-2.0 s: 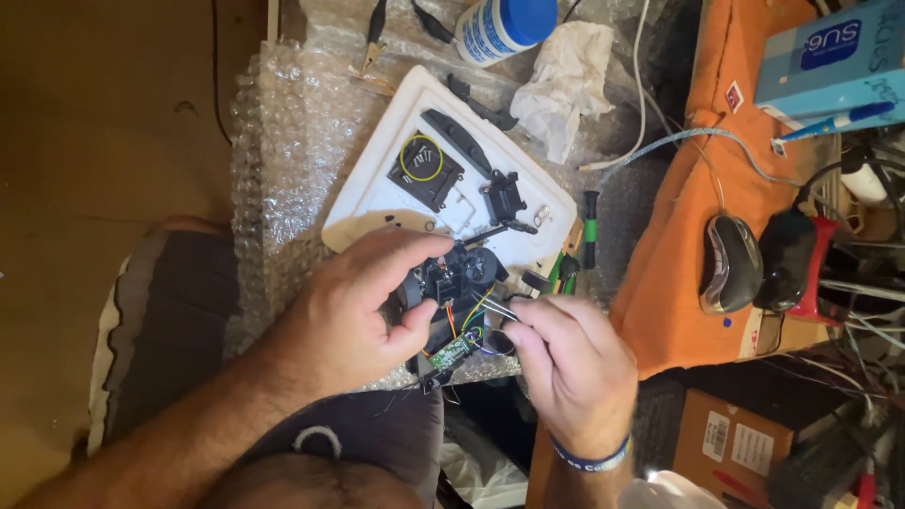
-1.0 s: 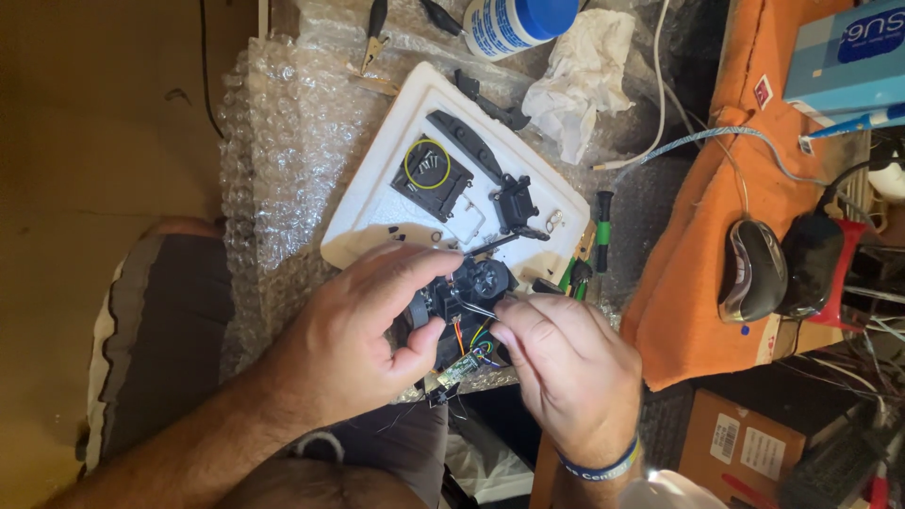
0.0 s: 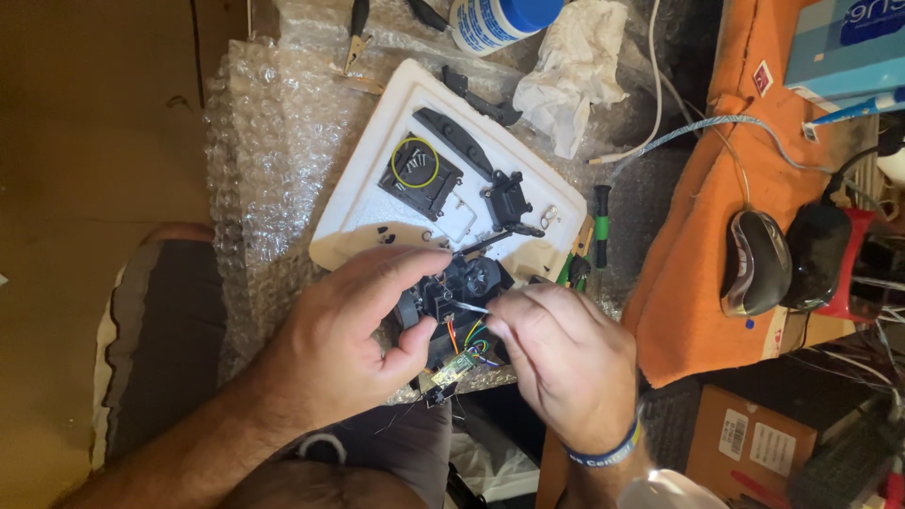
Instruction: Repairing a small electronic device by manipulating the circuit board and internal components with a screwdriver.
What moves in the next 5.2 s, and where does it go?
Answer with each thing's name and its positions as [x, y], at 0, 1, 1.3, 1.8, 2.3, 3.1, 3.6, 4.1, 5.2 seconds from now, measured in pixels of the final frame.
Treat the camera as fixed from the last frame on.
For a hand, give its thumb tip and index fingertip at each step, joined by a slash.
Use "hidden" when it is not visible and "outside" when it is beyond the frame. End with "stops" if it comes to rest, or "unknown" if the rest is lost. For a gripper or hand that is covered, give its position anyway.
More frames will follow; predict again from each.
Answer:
black toy car chassis with circuit board: [451, 317] [448, 317] [448, 317] [447, 309] [445, 308] [446, 309] [448, 308] [459, 340] [449, 333]
metal tweezers: [474, 307] [475, 311] [481, 355] [462, 365] [450, 367] [450, 362] [453, 357] [518, 390] [473, 393]
left hand: [416, 314]/[440, 258] [416, 311]/[441, 257] [416, 314]/[441, 257] [417, 311]/[440, 257] [416, 309]/[442, 258] [420, 308]/[443, 258] [418, 311]/[443, 256] [423, 325]/[448, 262] [444, 319]/[463, 255]
right hand: [496, 323]/[496, 312] [489, 331]/[493, 308] [471, 374]/[485, 319] [478, 344]/[452, 302] [464, 350]/[445, 300] [467, 346]/[444, 299] [466, 347]/[448, 298] [489, 445]/[506, 365] [433, 406]/[475, 353]

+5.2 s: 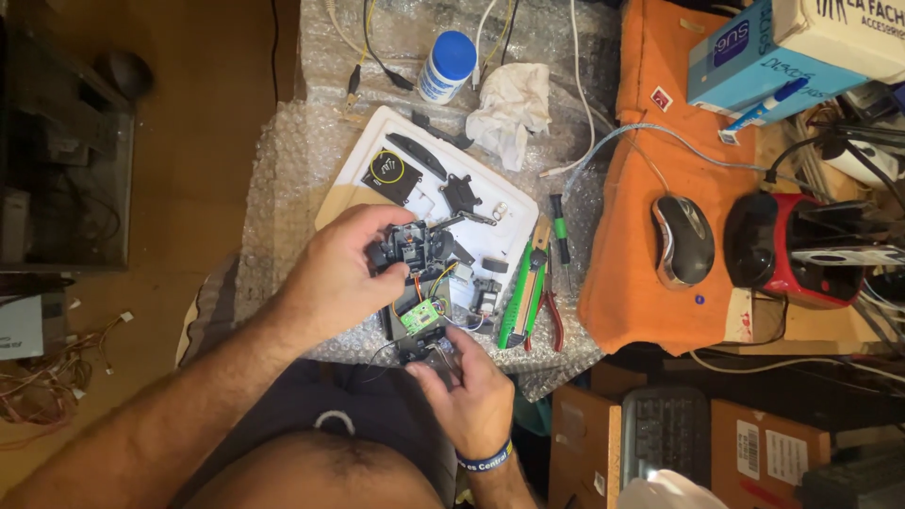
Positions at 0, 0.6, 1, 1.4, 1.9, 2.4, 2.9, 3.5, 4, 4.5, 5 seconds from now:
black toy car chassis with circuit board: [416, 294] [421, 292] [424, 286] [427, 286] [421, 285] [415, 280] [419, 264] [413, 260] [421, 254] [422, 256] [427, 249]
metal tweezers: [447, 362] [447, 360] [447, 361] [453, 358] [444, 362] [440, 358] [434, 370] [469, 377] [513, 360] [522, 374] [532, 293]
left hand: [399, 266]/[412, 219] [387, 268]/[428, 218] [418, 264]/[406, 209] [421, 253]/[408, 203] [422, 257]/[408, 221] [420, 248]/[402, 224] [419, 252]/[400, 208] [419, 245]/[400, 205] [424, 253]/[404, 204] [421, 258]/[408, 209] [418, 247]/[421, 199]
right hand: [412, 369]/[450, 328] [416, 364]/[450, 330] [415, 360]/[449, 327] [420, 358]/[452, 327] [410, 361]/[444, 330] [401, 359]/[440, 328] [394, 366]/[437, 323] [461, 368]/[454, 360] [498, 366]/[484, 386] [503, 387]/[490, 371] [519, 293]/[506, 274]

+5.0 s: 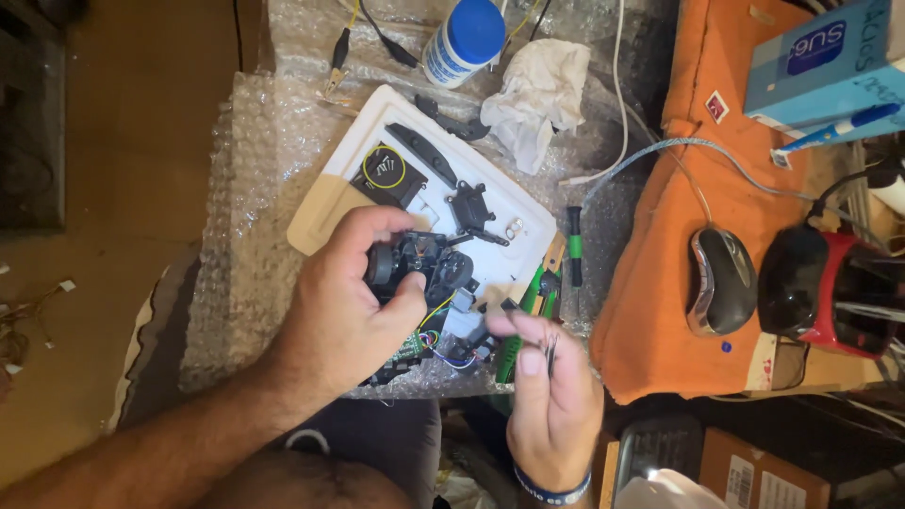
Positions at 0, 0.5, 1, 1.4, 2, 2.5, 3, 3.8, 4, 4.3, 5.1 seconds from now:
black toy car chassis with circuit board: [421, 286] [421, 276] [418, 275] [421, 276] [424, 274] [414, 281] [411, 281] [421, 277] [419, 277] [422, 276] [420, 267]
metal tweezers: [549, 353] [521, 309] [516, 302] [509, 301] [521, 319] [566, 378] [549, 345] hidden hidden hidden hidden
green and black precision screwdriver: [574, 250] [574, 250] [574, 250] [574, 250] [574, 250] [574, 250] [574, 250] [574, 250] [572, 242] [580, 241] [554, 358]
left hand: [409, 281]/[417, 221] [408, 274]/[415, 217] [402, 272]/[410, 221] stops
right hand: [533, 353]/[517, 322] [503, 309]/[490, 275] [496, 305]/[486, 272] [488, 304]/[481, 269] [550, 311]/[546, 283] [556, 397]/[584, 377] [543, 369]/[559, 350] [575, 274]/[591, 239] [569, 259]/[588, 224] [580, 254]/[597, 220] [537, 369]/[577, 352]

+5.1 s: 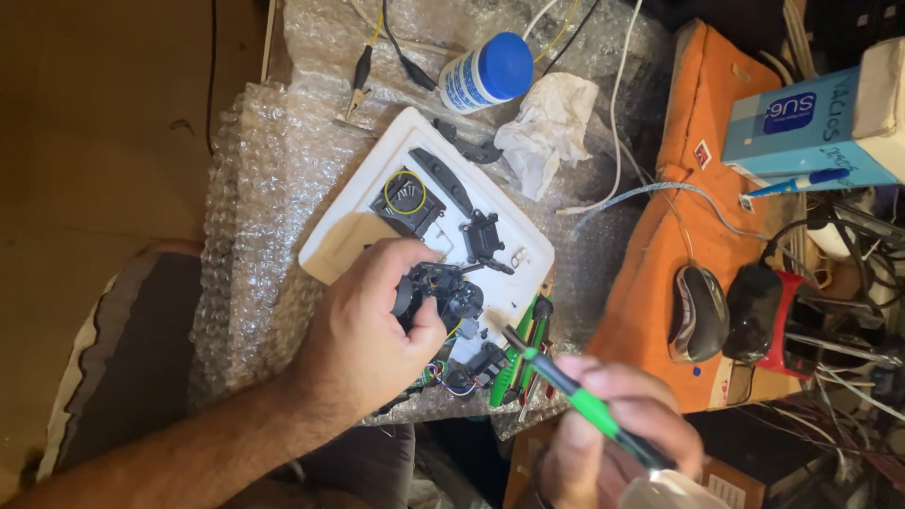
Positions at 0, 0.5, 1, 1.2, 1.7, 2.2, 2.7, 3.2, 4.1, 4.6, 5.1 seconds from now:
green and black precision screwdriver: [588, 406] [519, 359] [500, 376] [493, 382] [492, 385] [510, 383] [495, 384] [464, 401] [462, 394] stops
right hand: [580, 421]/[618, 405] [517, 372]/[542, 358] [497, 389]/[524, 378] [492, 393]/[515, 385] [488, 392]/[518, 388] [503, 392]/[539, 387] [491, 396]/[521, 388] [453, 416]/[487, 416] [449, 406]/[482, 404] [438, 395]/[479, 403] [440, 394]/[475, 394]

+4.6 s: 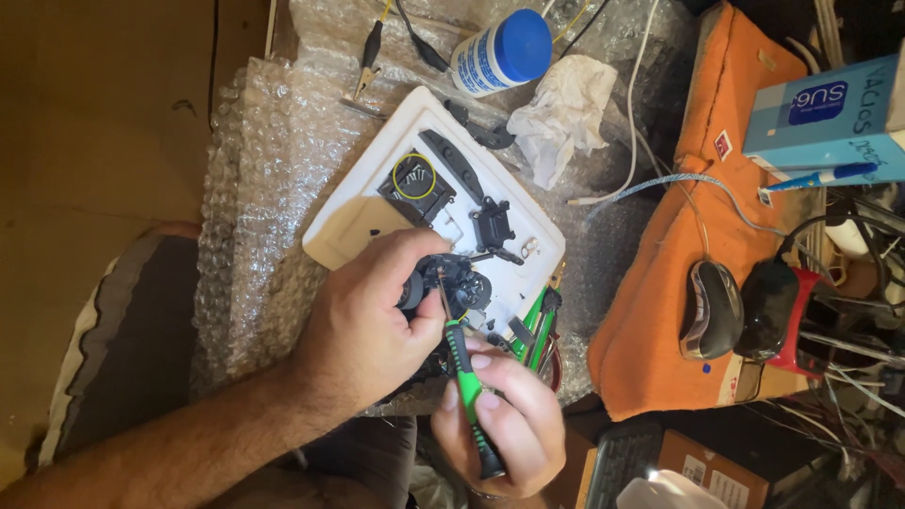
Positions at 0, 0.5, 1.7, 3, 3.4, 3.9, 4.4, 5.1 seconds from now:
black toy car chassis with circuit board: [448, 294] [448, 295] [447, 294] [446, 297] [445, 296] [443, 300] [438, 310] [432, 322]
left hand: [420, 291]/[443, 245] [421, 293]/[442, 246] [420, 286]/[450, 250] [417, 291]/[448, 255] [417, 290]/[446, 252] [413, 294]/[443, 255] [414, 292]/[442, 254] [402, 316]/[437, 257]
right hand: [447, 390]/[490, 400] [449, 389]/[485, 391] [451, 387]/[477, 377] [437, 380]/[466, 374] [430, 382]/[473, 352] [423, 389]/[503, 350] [435, 403]/[464, 360] [431, 403]/[458, 363]

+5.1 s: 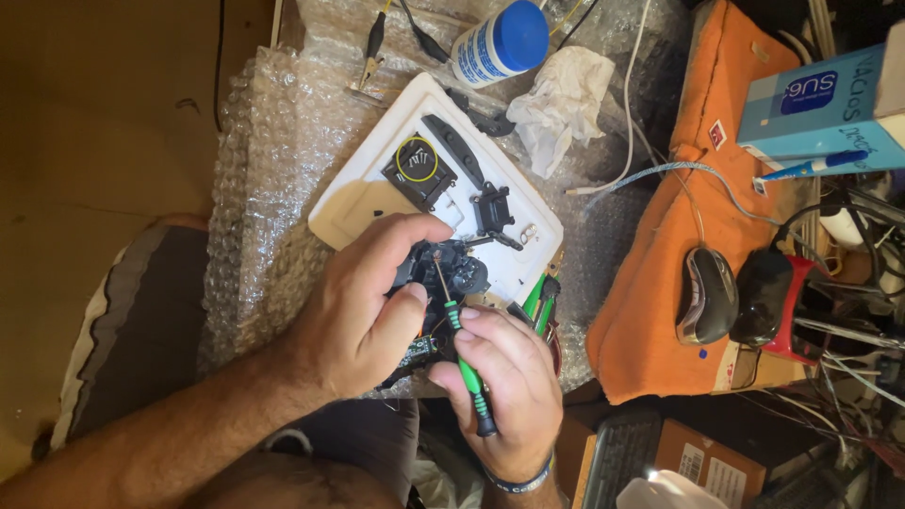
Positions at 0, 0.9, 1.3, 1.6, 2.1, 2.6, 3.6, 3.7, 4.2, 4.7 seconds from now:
black toy car chassis with circuit board: [437, 297] [433, 300] [434, 302] [439, 304] [440, 304] [441, 303] [436, 300] [436, 298] [428, 289] [429, 279]
green and black precision screwdriver: [467, 368] [471, 365] [472, 371] [473, 368] [469, 366] [461, 366] [475, 357] [475, 356] [467, 327] [461, 315]
left hand: [409, 291]/[442, 234] [401, 288]/[448, 233] [400, 289]/[445, 235] [411, 267]/[426, 217] [411, 265]/[424, 217] [408, 271]/[432, 222] [408, 276]/[440, 225] [407, 276]/[439, 225] [402, 280]/[434, 227] [400, 279]/[430, 225]
right hand: [436, 376]/[462, 337] [441, 378]/[464, 341] [447, 379]/[467, 344] [447, 376]/[466, 339] [436, 375]/[464, 337] [418, 395]/[470, 331] [429, 374]/[488, 338] [428, 369]/[487, 337] [420, 328]/[472, 309] [415, 315]/[462, 297]

